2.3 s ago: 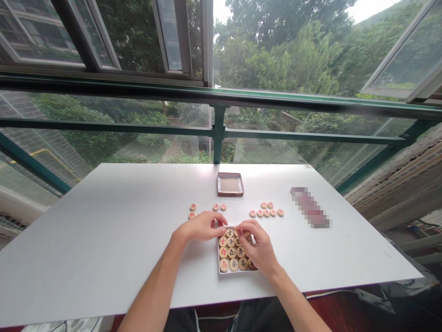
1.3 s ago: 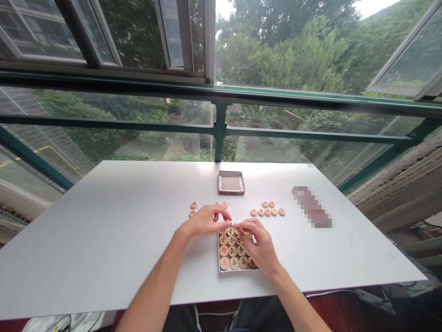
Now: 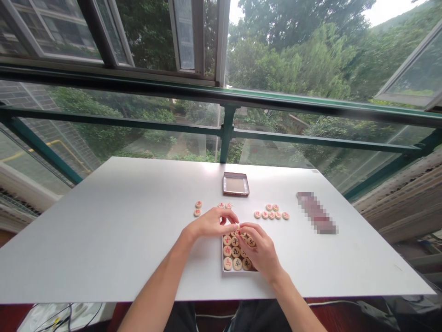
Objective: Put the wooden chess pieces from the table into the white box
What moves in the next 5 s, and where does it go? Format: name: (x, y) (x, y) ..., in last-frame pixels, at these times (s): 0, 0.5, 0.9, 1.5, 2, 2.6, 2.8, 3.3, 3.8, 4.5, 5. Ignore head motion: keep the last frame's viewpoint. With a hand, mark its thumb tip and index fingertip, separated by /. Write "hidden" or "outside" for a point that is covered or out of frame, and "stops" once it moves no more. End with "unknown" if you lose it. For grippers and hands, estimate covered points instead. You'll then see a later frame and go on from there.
round wooden chess piece with red character: (197, 212) (197, 212) (197, 212) (197, 212) (197, 212) (197, 213) (197, 213) (216, 213) (238, 209) stops
left hand: (237, 227)/(239, 227) (231, 227)/(233, 227) (230, 230)/(232, 228) (217, 194)/(219, 197) (203, 194)/(203, 196) (200, 208)/(194, 208) (197, 214)/(195, 214) (217, 220)/(222, 214) (244, 211)/(242, 207) stops
right hand: (241, 237)/(238, 232) (237, 236)/(234, 235) (239, 235)/(234, 232) (253, 227)/(249, 226) (259, 225)/(255, 224) (263, 224)/(260, 223) (264, 224)/(260, 224) (261, 224)/(257, 225) (256, 206)/(250, 209) (247, 208)/(244, 208) (246, 212)/(243, 208)

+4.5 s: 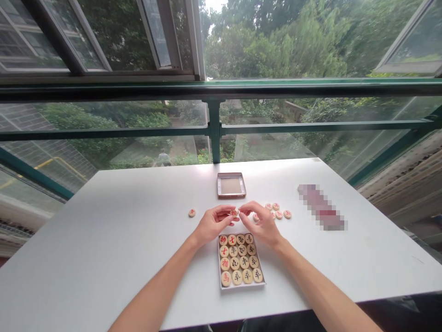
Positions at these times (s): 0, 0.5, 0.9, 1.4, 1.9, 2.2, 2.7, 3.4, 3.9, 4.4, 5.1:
round wooden chess piece with red character: (235, 213) (235, 215) (235, 214) (235, 213) (235, 214) (237, 214) (236, 216) (236, 214) (239, 216) (244, 213) (241, 233)
left hand: (235, 217)/(237, 210) (236, 219)/(236, 211) (236, 219)/(237, 210) (236, 218)/(238, 211) (236, 219)/(235, 213) (236, 219)/(236, 214) (236, 219)/(236, 214) (236, 219)/(236, 214) (235, 216)/(236, 214) (237, 238)/(239, 232) (233, 237)/(239, 235)
right hand: (241, 214)/(239, 213) (241, 218)/(238, 214) (239, 220)/(236, 212) (240, 219)/(237, 213) (240, 217)/(237, 213) (241, 216)/(237, 213) (240, 218)/(237, 214) (239, 220)/(235, 213) (242, 218)/(240, 217) (246, 216)/(246, 213) (246, 233)/(243, 234)

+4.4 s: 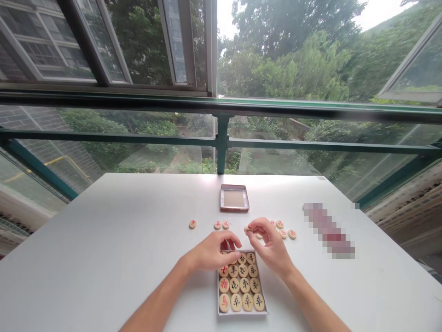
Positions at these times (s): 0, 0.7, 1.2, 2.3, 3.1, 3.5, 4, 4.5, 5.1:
round wooden chess piece with red character: (247, 230) (243, 252) (242, 258) stops
left hand: (238, 257)/(241, 251) (234, 255)/(241, 253) (235, 256)/(240, 254) (234, 256)/(241, 255) (235, 256)/(241, 255) (237, 259)/(241, 255) (239, 254)/(240, 253) (237, 234)/(235, 240) (235, 235)/(233, 242)
right hand: (249, 233)/(250, 230) (248, 252)/(245, 252) (248, 257)/(251, 259) (244, 259)/(248, 262) (246, 255)/(249, 259) (247, 256)/(248, 257) (247, 251)/(248, 255) (251, 241)/(253, 248) (275, 217)/(276, 222)

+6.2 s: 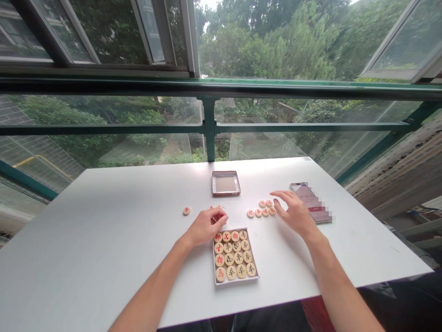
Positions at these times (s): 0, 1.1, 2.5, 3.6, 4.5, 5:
round wooden chess piece with red character: (272, 211) (274, 217) (234, 212) (231, 215) stops
left hand: (227, 217)/(227, 223) (228, 219)/(227, 225) (227, 215)/(229, 218) (230, 218)/(231, 216) stops
right hand: (276, 201)/(270, 196) (281, 235)/(271, 220) (236, 216)/(232, 209) (234, 220)/(229, 213) stops

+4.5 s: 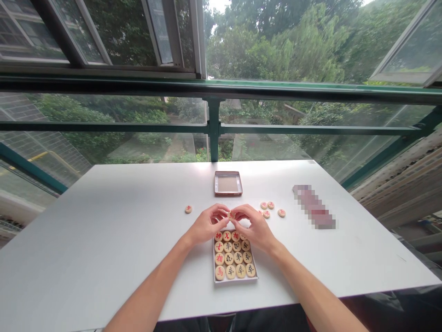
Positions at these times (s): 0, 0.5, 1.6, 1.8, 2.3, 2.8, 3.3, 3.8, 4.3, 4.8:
round wooden chess piece with red character: (232, 216) (231, 215) (236, 213) (236, 211) (236, 211) (238, 214) (241, 212) (244, 219) (243, 230) (243, 233)
left hand: (230, 219)/(230, 213) (231, 219)/(231, 213) (230, 218)/(230, 213) (230, 218)/(230, 214) (230, 218)/(230, 216) (230, 219)/(231, 220) (236, 238)/(236, 230) stops
right hand: (234, 220)/(232, 215) (234, 221)/(231, 214) (238, 215)/(235, 210) (239, 214)/(236, 209) (237, 216)/(237, 211) (237, 215)/(239, 213) (242, 210)/(241, 206) (244, 219)/(244, 219) (243, 228)/(243, 230) (243, 230)/(243, 231)

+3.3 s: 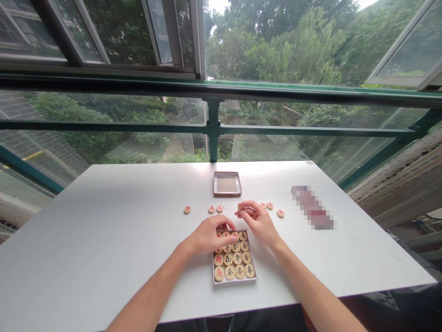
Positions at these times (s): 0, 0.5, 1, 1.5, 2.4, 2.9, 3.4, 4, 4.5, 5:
round wooden chess piece with red character: (240, 213) (243, 220) (242, 231) (242, 234) stops
left hand: (235, 238)/(235, 231) (235, 241)/(236, 236) (234, 239)/(236, 232) (235, 239)/(236, 233) (235, 239)/(236, 233) (235, 240)/(236, 232) (235, 239)/(236, 232) (235, 233)/(236, 230) (219, 207)/(221, 210) (183, 200)/(184, 199)
right hand: (241, 211)/(240, 206) (243, 220)/(242, 219) (242, 228)/(242, 231) (242, 230)/(242, 232) (242, 231)/(242, 232) (243, 233)/(242, 231) (243, 231)/(242, 231) (245, 224)/(244, 227) (250, 211)/(249, 215) (251, 208)/(250, 213)

